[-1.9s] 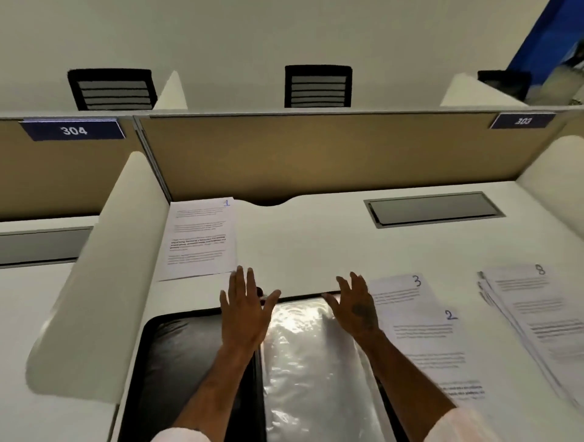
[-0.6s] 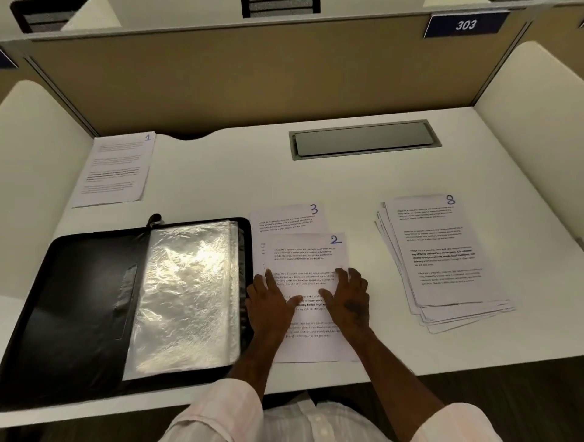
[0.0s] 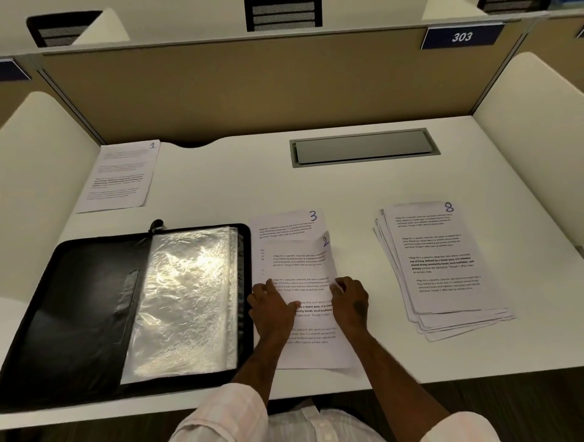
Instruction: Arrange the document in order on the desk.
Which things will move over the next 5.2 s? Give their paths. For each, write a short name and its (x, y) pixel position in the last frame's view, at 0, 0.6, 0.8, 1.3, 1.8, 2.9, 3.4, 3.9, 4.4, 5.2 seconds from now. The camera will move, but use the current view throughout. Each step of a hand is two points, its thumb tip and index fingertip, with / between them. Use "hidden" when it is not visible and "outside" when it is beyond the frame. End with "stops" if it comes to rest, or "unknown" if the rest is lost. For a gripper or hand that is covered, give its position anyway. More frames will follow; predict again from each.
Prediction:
printed sheet numbered 2: (308, 301) (305, 278) (294, 262) (193, 214) (178, 172) (184, 170) stops
printed sheet numbered 3: (287, 226) (287, 226) (287, 226) (287, 226) (287, 226) (287, 226) (287, 226) (287, 226) (287, 226) (298, 262)
left hand: (300, 300)/(269, 281) (282, 283)/(259, 270) (263, 271)/(261, 271) (163, 214)/(155, 226) (150, 176)/(144, 183) (155, 164)/(145, 166) (139, 177)/(123, 154) (201, 220)/(185, 192) (286, 269)/(260, 246) (290, 265)/(259, 261)
right hand: (335, 285)/(336, 283) (336, 257)/(336, 255) (322, 241)/(324, 239) (227, 205)/(231, 207) (208, 162)/(215, 165) (212, 157)/(226, 155) (175, 177)/(195, 158) (239, 219)/(262, 197) (317, 268)/(332, 250) (320, 255)/(336, 246)

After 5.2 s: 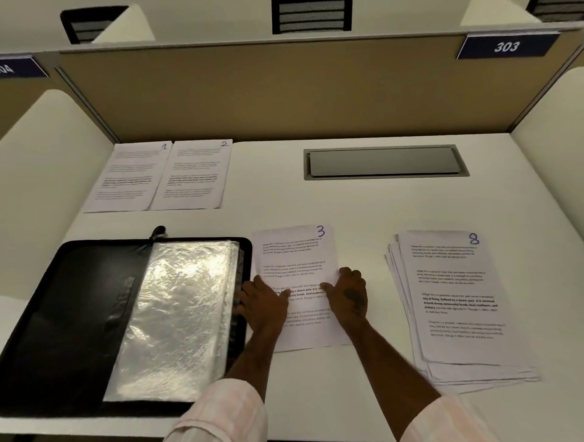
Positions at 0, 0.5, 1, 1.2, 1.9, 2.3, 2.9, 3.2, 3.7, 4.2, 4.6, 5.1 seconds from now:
printed sheet numbered 3: (299, 285) (302, 288) (283, 241) (269, 216) (263, 178) (262, 177) (259, 172) stops
printed sheet numbered 8: (456, 295) (456, 295) (456, 295) (456, 295) (456, 295) (456, 295) (456, 295) (456, 295) (456, 295) (456, 295) (456, 295) (431, 290)
left hand: (290, 289)/(257, 281) (275, 286)/(259, 273) (242, 238)/(240, 241) (228, 209)/(219, 216) (232, 168)/(225, 174) (235, 170)/(226, 176) (231, 175)/(214, 157) (229, 188)/(212, 163) (281, 230)/(263, 197) (411, 291)/(378, 260) (442, 319)/(404, 284) (458, 319)/(406, 292)
right hand: (323, 282)/(341, 272) (329, 280)/(335, 287) (313, 229)/(317, 240) (299, 203)/(301, 213) (286, 164)/(290, 170) (287, 164)/(291, 172) (277, 170)/(295, 163) (263, 190)/(283, 170) (321, 235)/(344, 212) (447, 298)/(457, 277) (500, 322)/(495, 289) (478, 305)/(503, 292)

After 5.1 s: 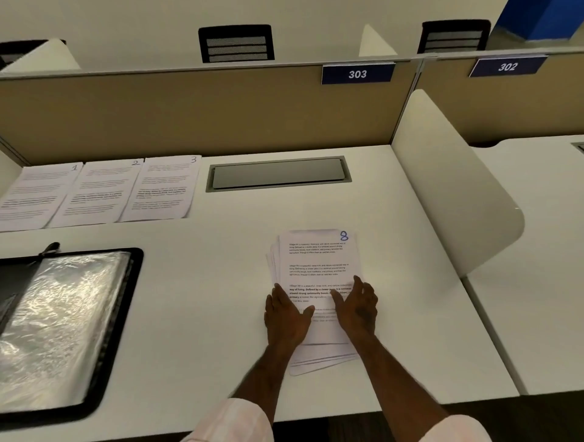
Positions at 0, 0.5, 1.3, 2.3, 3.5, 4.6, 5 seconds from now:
printed sheet numbered 8: (319, 285) (317, 294) (252, 267) (242, 269) (242, 241) stops
printed sheet numbered 9: hidden hidden hidden (92, 270) (112, 292) (211, 319) (195, 352)
printed sheet numbered 10: hidden hidden hidden hidden (85, 216) (23, 303) (66, 294)
left hand: (313, 304)/(273, 285) (299, 295)/(284, 293) (202, 283)/(207, 282) (47, 276)/(66, 266) (81, 290)/(92, 281) (34, 294)/(50, 291) (87, 277)/(100, 272)
right hand: (333, 291)/(358, 278) (336, 294)/(357, 287) (276, 262)/(275, 259) (256, 262)/(256, 271) (167, 269)/(178, 258) (253, 290)/(258, 289) (203, 267)/(212, 272)

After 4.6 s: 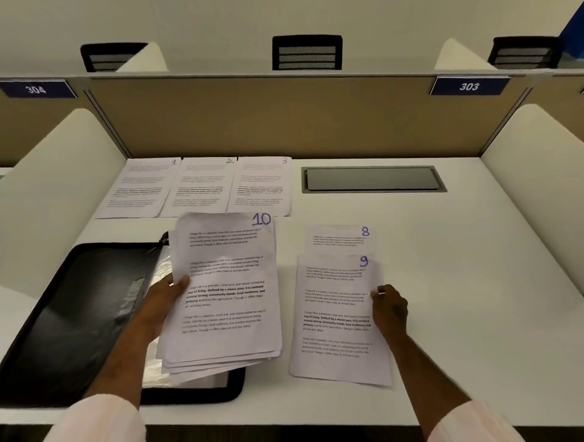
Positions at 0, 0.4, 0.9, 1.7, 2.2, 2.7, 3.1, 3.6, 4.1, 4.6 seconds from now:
printed sheet numbered 9: (339, 317) (376, 303) stops
printed sheet numbered 10: (226, 284) (272, 277) (341, 263) (422, 265) (418, 237) stops
printed sheet numbered 7: hidden hidden hidden (324, 276) (347, 277) (402, 301) (448, 323) stops
printed sheet numbered 4: hidden hidden hidden hidden hidden (343, 312) (349, 324) (375, 338) (335, 309) (326, 316)
printed sheet numbered 5: hidden hidden hidden hidden hidden hidden hidden hidden (245, 334) (214, 331)
left hand: (191, 278)/(196, 276) (239, 265)/(244, 262) (309, 250)/(311, 249) (304, 259)/(303, 256) (321, 261)/(316, 258) (307, 288)/(309, 288) (298, 306)/(302, 302) (316, 317)/(310, 312) (223, 317)/(225, 319) (185, 313)/(187, 315)
right hand: (377, 292)/(378, 291) (348, 264)/(348, 271) (382, 264)/(387, 265) (458, 262)/(464, 270) (389, 273)/(390, 267) (439, 304)/(450, 313) (485, 320)/(491, 322) (392, 325)/(392, 320) (370, 305)/(373, 306) (359, 308)/(362, 308)

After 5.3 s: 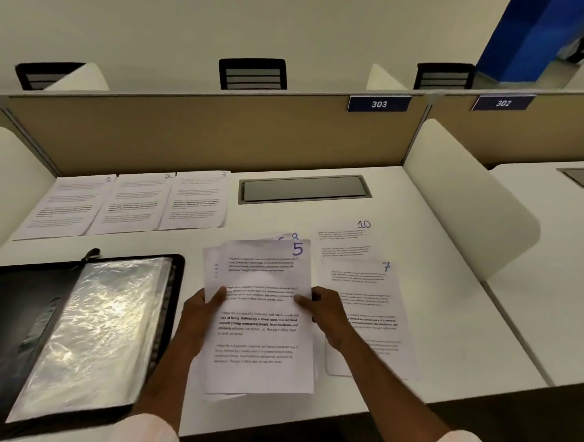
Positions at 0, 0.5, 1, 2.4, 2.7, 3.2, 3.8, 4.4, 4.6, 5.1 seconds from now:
printed sheet numbered 4: (252, 317) (263, 316) (263, 316) (263, 316) (263, 316) (237, 312) (234, 297) (255, 212) (255, 195) (256, 191)
printed sheet numbered 5: (262, 314) (337, 317) (351, 314) stops
printed sheet numbered 6: (210, 273) (240, 326) (278, 316) (430, 310) stops
left hand: (227, 290)/(227, 288) (219, 294)/(221, 295) (267, 280)/(269, 284) (274, 298)/(260, 293) (241, 316)/(206, 302) (239, 325)/(208, 305) (218, 300)/(212, 303) (225, 221)/(220, 234) (229, 204)/(225, 214) (235, 196)/(228, 201)
right hand: (293, 295)/(301, 305) (377, 299)/(382, 305) (360, 275)/(354, 286) (371, 288)/(380, 277) (276, 317)/(291, 304) (266, 324)/(291, 308) (274, 293)/(280, 296) (287, 215)/(290, 221) (285, 200)/(286, 207) (281, 190)/(284, 197)

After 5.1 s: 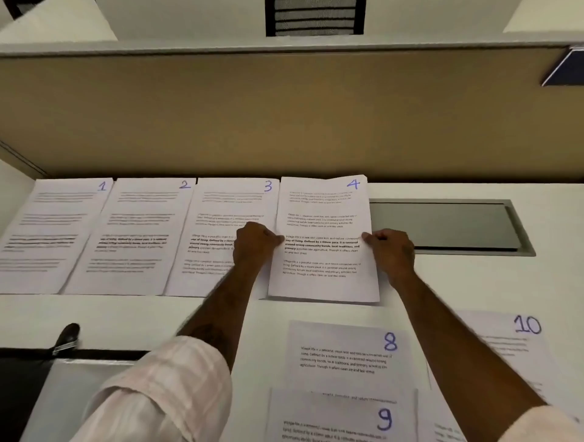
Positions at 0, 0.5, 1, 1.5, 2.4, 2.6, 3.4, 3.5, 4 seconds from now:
printed sheet numbered 5: (443, 421) (443, 421) (443, 421) (443, 421) (426, 437) (424, 436) (423, 424) (420, 412) (417, 366)
left hand: (285, 236)/(274, 242) (284, 239)/(270, 242) (304, 332)/(272, 285) outside/(360, 415) outside outside outside outside outside
right hand: (365, 231)/(368, 241) (369, 231)/(376, 242) (385, 353)/(419, 311) outside outside outside outside outside outside

